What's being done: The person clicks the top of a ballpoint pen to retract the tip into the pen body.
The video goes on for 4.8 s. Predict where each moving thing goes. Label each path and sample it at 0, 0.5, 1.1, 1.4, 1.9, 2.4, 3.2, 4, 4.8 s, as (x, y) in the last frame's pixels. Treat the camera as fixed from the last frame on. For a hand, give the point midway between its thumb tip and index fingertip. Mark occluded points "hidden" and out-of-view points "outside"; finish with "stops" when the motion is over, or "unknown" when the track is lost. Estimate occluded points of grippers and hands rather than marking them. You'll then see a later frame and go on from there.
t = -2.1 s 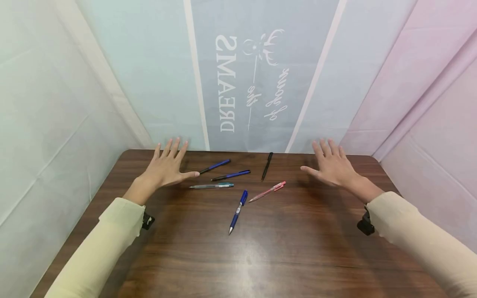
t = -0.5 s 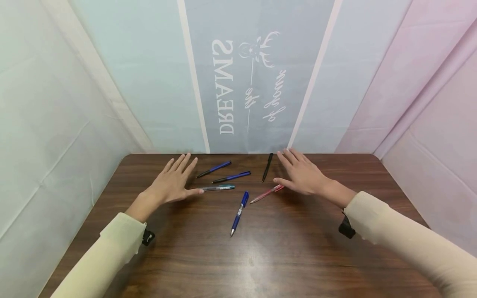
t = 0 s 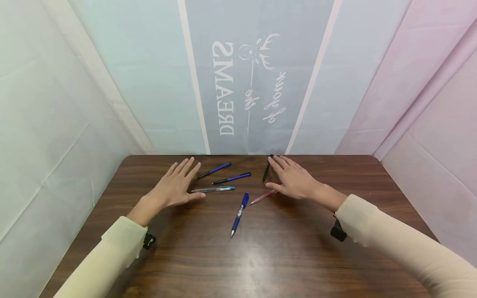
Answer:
left hand: (204, 180) (206, 184) (206, 187) (206, 189) (206, 190) (206, 192) (206, 195) (206, 194) (211, 197)
right hand: (272, 172) (262, 176) (251, 179) (246, 183) (237, 187) (232, 191) (229, 191) (229, 187) (229, 178)

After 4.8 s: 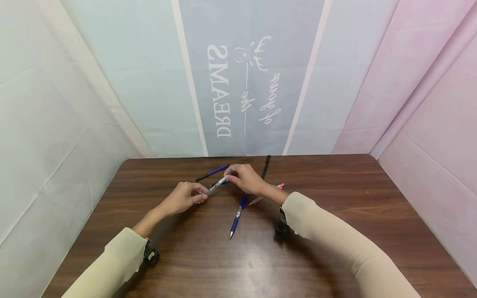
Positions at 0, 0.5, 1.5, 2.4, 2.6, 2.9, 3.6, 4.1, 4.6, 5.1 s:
clear pen with teal top: (216, 185) (218, 185) (220, 185) (220, 189) (219, 190) (218, 192) (215, 192) (209, 194) (201, 199) (197, 203)
left hand: (208, 198) (212, 200) (222, 197) (222, 199) (222, 199) (220, 201) (218, 202) (211, 205) (203, 209) (199, 212)
right hand: (227, 179) (226, 173) (222, 167) (222, 171) (222, 172) (221, 173) (217, 173) (211, 177) (205, 181) (200, 187)

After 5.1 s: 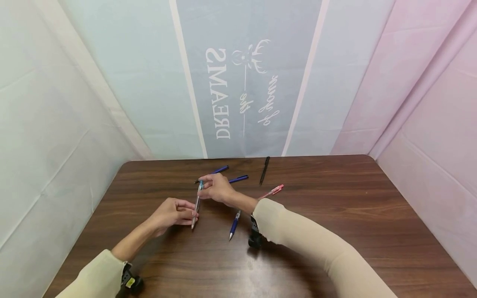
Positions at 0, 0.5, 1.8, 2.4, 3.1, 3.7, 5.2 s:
left hand: (199, 213) (198, 218) (197, 219) (199, 219) (197, 201) (196, 185) (202, 177)
right hand: (199, 188) (200, 191) (204, 196) (206, 196) (218, 182) (223, 174) (227, 169)

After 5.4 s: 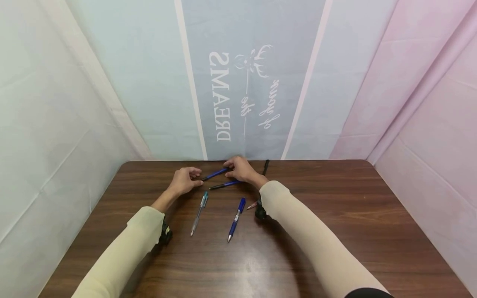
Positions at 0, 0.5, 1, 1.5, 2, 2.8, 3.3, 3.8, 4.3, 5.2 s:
left hand: (203, 178) (204, 179) (205, 180) (206, 179) (208, 179) (217, 179) (221, 180) (224, 182) stops
right hand: (227, 171) (227, 171) (227, 172) (227, 170) (227, 163) (224, 154) (222, 155) (219, 156) stops

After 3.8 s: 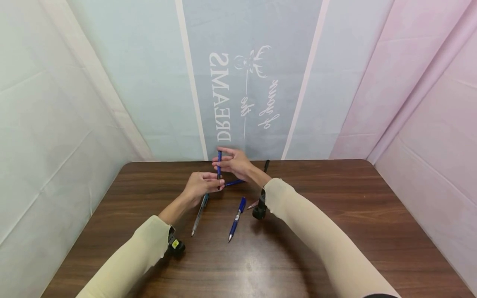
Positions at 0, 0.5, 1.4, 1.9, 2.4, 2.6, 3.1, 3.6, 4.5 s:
blue pen with black grip: (219, 171) (220, 172) (218, 174) (214, 175) (208, 178) (206, 179) (201, 184) (196, 192) (190, 201)
left hand: (224, 182) (224, 183) (223, 184) (218, 186) (211, 188) (208, 190) (203, 195) (198, 202) (191, 214)
right hand: (219, 155) (220, 157) (219, 159) (216, 159) (211, 161) (209, 163) (205, 168) (201, 175) (195, 186)

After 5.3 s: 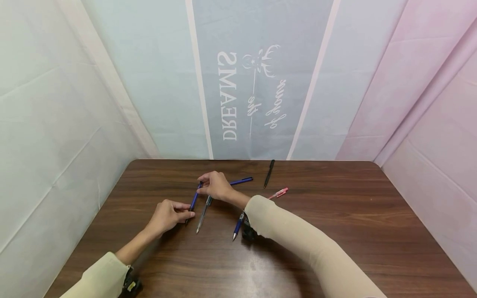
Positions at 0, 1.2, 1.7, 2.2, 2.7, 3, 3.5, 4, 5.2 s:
left hand: (194, 213) (192, 214) (192, 213) (190, 206) (195, 204) (198, 204) (205, 206) (210, 208) (239, 222)
right hand: (199, 187) (199, 190) (202, 188) (211, 186) (222, 187) (229, 188) (241, 190) (247, 194) (250, 199)

